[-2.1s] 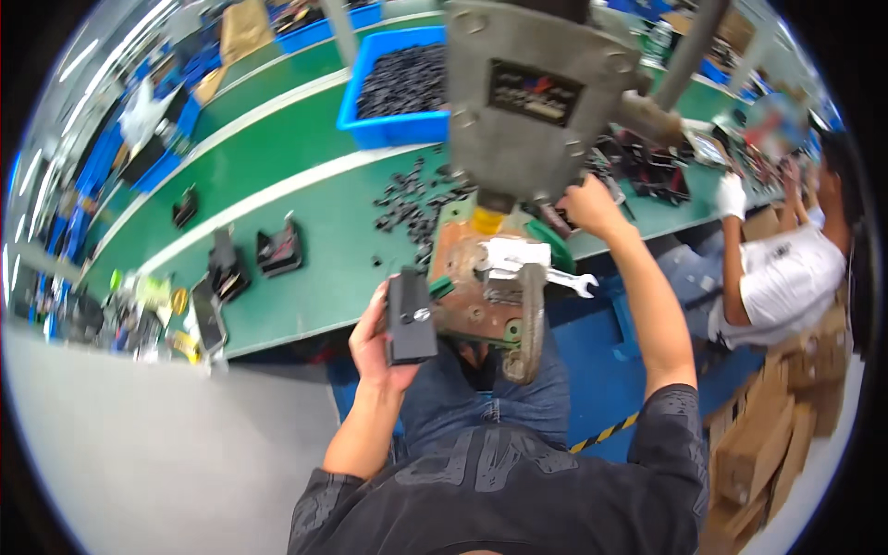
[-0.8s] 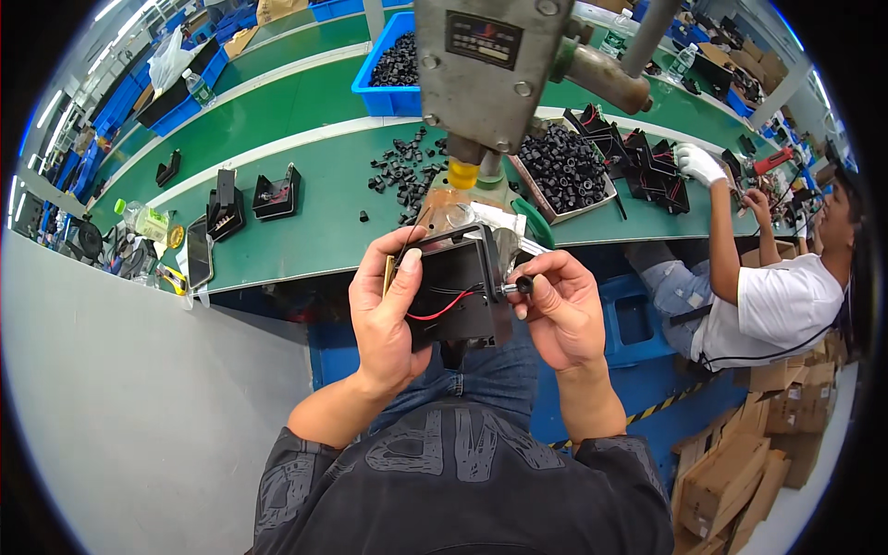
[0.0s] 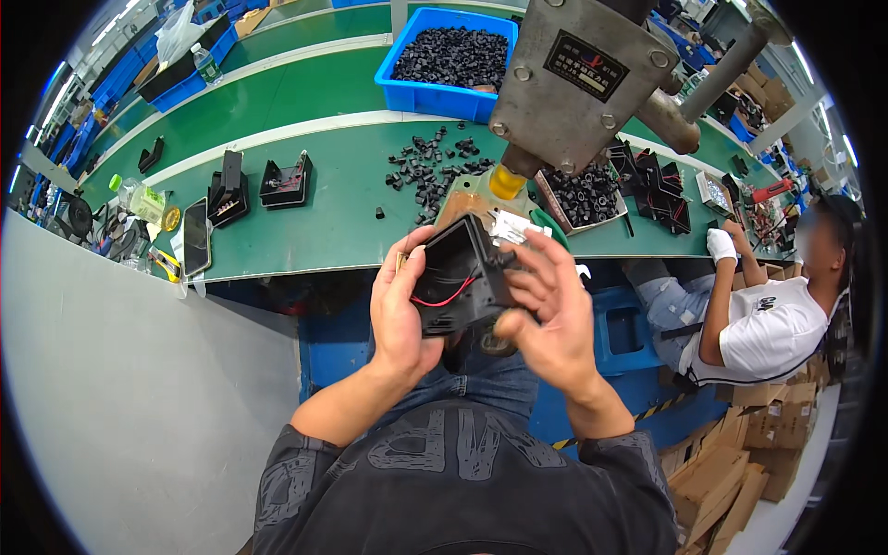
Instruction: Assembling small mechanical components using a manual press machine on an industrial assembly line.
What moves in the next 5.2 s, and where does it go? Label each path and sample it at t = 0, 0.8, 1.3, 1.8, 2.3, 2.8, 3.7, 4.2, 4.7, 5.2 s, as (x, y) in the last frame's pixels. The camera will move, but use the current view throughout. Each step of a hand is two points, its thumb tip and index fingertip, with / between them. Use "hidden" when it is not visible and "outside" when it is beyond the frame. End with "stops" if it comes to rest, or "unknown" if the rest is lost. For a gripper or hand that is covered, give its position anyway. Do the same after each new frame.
black plastic housing with red wires: (458, 277) (468, 217) (483, 232) (473, 240) (474, 233) (375, 188) (278, 91) stops
black plastic housing with red wires: (284, 182) (284, 182) (284, 182) (284, 182) (284, 182) (284, 182) (293, 186) (443, 304) (447, 301) (478, 312)
small black knob: (508, 259) (468, 201) (483, 213) (497, 210) (495, 210) (374, 163) hidden hidden hidden hidden
metal press lever with taped handle: (724, 72) (724, 72) (724, 72) (714, 197) (751, 132) (717, 80) stops
left hand: (420, 248)/(433, 225) (468, 247)/(442, 209) (491, 262)/(467, 211) (488, 266)/(468, 211) (493, 258)/(469, 209) (352, 206)/(362, 152) (273, 190)/(267, 186) (397, 273)/(408, 239) (405, 264)/(443, 259) (424, 270)/(449, 262)
right hand: (491, 303)/(519, 247) (561, 259)/(572, 230) (790, 132)/(797, 97) (737, 246)/(764, 234) unknown

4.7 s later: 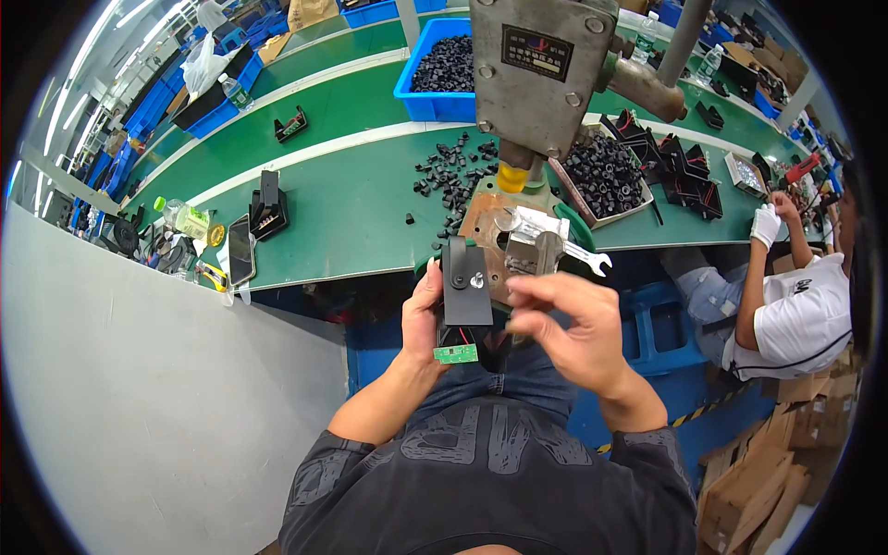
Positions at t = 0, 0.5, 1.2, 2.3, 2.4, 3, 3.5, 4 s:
black plastic housing with red wires: (465, 294) (488, 306) (428, 282) (490, 293) stops
left hand: (427, 263)/(463, 256) (445, 268)/(472, 259) (390, 247)/(421, 238) (452, 246)/(466, 246) (451, 246)/(465, 248) (468, 248)/(475, 245) (477, 248)/(478, 246) (464, 249)/(467, 247)
right hand: (510, 326)/(510, 286) (522, 301)/(520, 289) (563, 162)/(575, 158) (566, 268)/(551, 263) (565, 270)/(551, 264) (575, 274)/(563, 265) (572, 287)/(568, 268) (543, 280)/(547, 265)

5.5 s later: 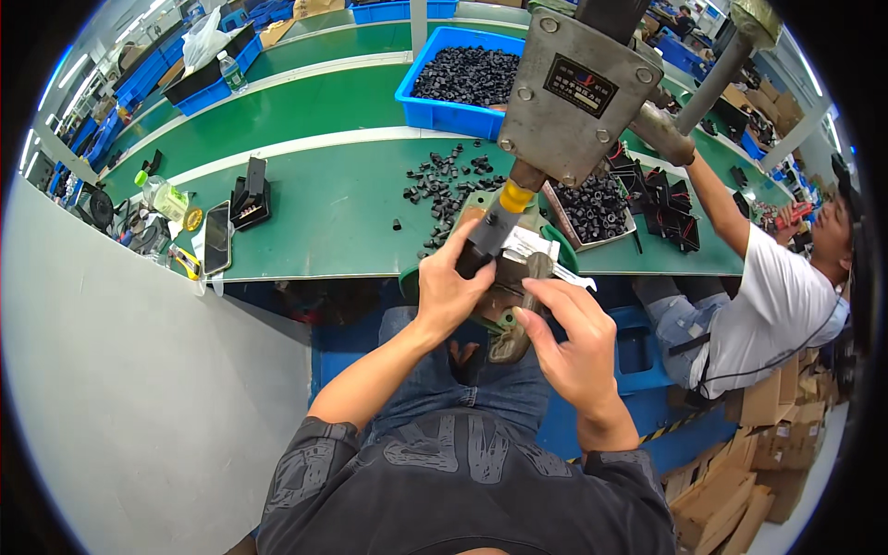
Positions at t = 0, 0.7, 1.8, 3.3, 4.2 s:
black plastic housing with red wires: (486, 239) (498, 246) (483, 246) (341, 77) (341, 77)
metal press lever with taped handle: (716, 79) (723, 71) (634, 231) (714, 84) (714, 84)
left hand: (488, 260)/(470, 216) (503, 276)/(486, 226) (508, 273)/(489, 223) (318, 128)/(326, 132) (460, 246)/(485, 216)

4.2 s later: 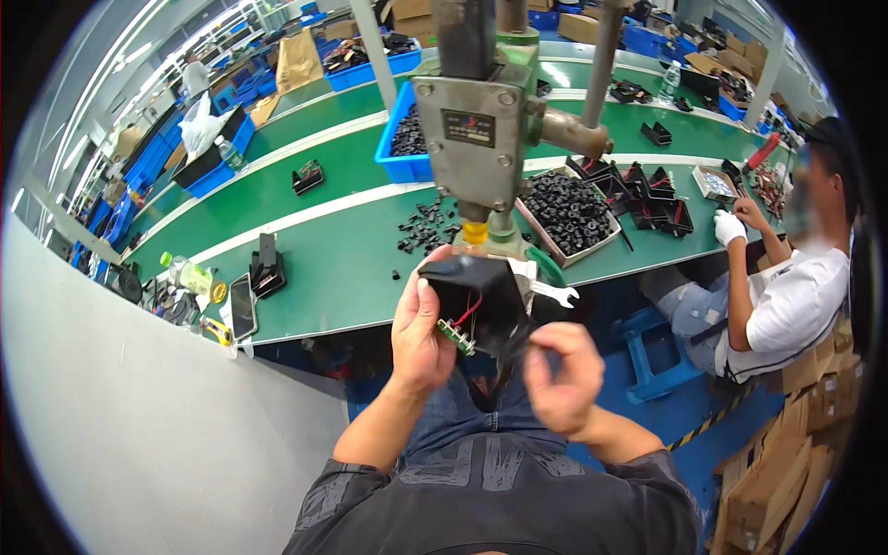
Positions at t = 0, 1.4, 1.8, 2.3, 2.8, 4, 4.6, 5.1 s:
black plastic housing with red wires: (475, 305) (449, 294) (412, 289) (434, 289) (420, 297) (396, 293) (411, 256) (453, 270)
small black knob: hidden hidden hidden (551, 241) (534, 302) (419, 271) (420, 246) (476, 258)
left hand: (426, 283)/(449, 253) (404, 286)/(415, 285) (391, 281)/(411, 275) (417, 276)/(426, 275) (455, 272)/(464, 274) (407, 312)/(383, 274) (438, 283)/(405, 252) (486, 294)/(462, 255)
right hand: (520, 349)/(532, 330) (524, 253)/(523, 241) (558, 190)/(564, 185) (560, 226)/(547, 228) (542, 292)/(534, 287) (448, 335)/(450, 305) (501, 294)/(510, 273) (559, 287)/(564, 274)

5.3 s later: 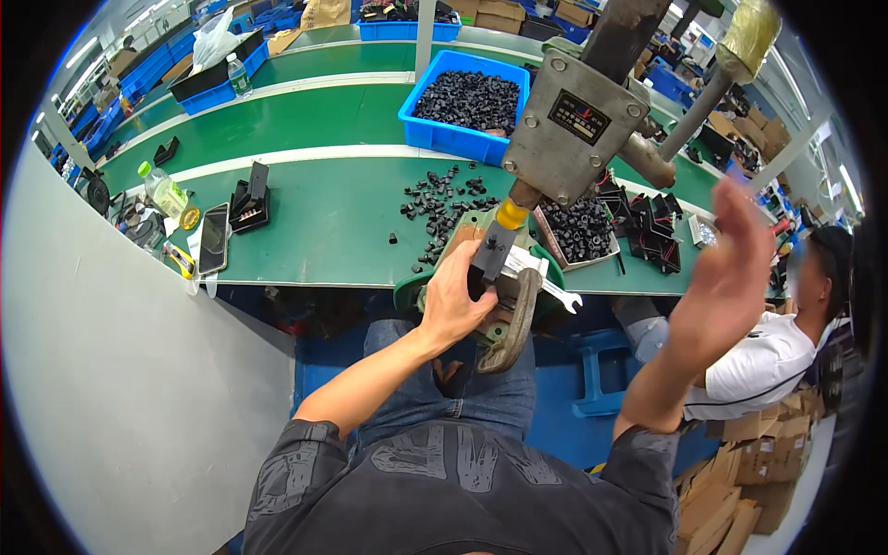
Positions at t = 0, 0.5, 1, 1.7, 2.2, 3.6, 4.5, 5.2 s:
black plastic housing with red wires: (491, 254) (480, 263) (468, 258) (380, 230) (371, 196) (330, 81) stops
black plastic housing with red wires: hidden hidden hidden hidden hidden (481, 323) (434, 282) (437, 291)
metal press lever with taped handle: (701, 108) (696, 203) (629, 251) (699, 114) stops
left hand: (489, 283)/(477, 236) (495, 288)/(480, 236) (499, 290)/(485, 236) (357, 213)/(377, 201) (342, 183)/(361, 176) (464, 278)/(481, 264) (396, 249)/(427, 247) (408, 255)/(428, 248)
right hand: (707, 218)/(728, 181) (727, 183)/(753, 175) (547, 334)/(565, 370) (601, 132)/(598, 133) (589, 177)/(590, 174) (520, 312)/(520, 305) (575, 215)/(579, 206) (578, 204)/(585, 203)

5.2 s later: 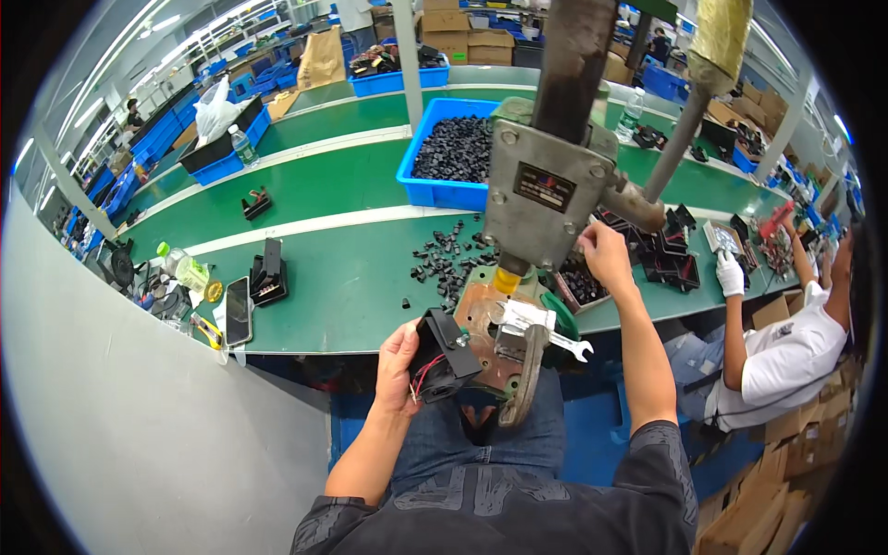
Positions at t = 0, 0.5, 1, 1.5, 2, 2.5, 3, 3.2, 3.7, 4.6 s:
black plastic housing with red wires: (443, 357) (502, 373) (510, 379) (511, 377) (485, 356) (449, 360) (431, 291) (483, 318) (493, 315) (500, 314)
small black knob: hidden (583, 339) (566, 364) (553, 368) (517, 328) (467, 318) (424, 272) (482, 299) (494, 298) hidden
metal press lever with taped handle: (683, 132) (683, 132) (683, 132) (683, 132) (683, 132) (683, 132) (683, 132) (683, 132) (683, 132) (599, 308)
left hand: (410, 327)/(429, 316) (486, 339)/(493, 322) (503, 348)/(506, 330) (504, 351)/(503, 333) (460, 326)/(463, 306) (410, 334)/(413, 311) (445, 316)/(413, 279) (488, 339)/(468, 299) (494, 351)/(473, 304) (501, 349)/(479, 305)
right hand: (578, 239)/(585, 237) (596, 328)/(580, 325) (582, 350)/(568, 354) (556, 362)/(554, 360) (539, 354)/(553, 333) (527, 382)/(521, 369) (536, 367)/(538, 341) (547, 369)/(551, 347) (690, 294)/(711, 228) (514, 421)/(542, 447)

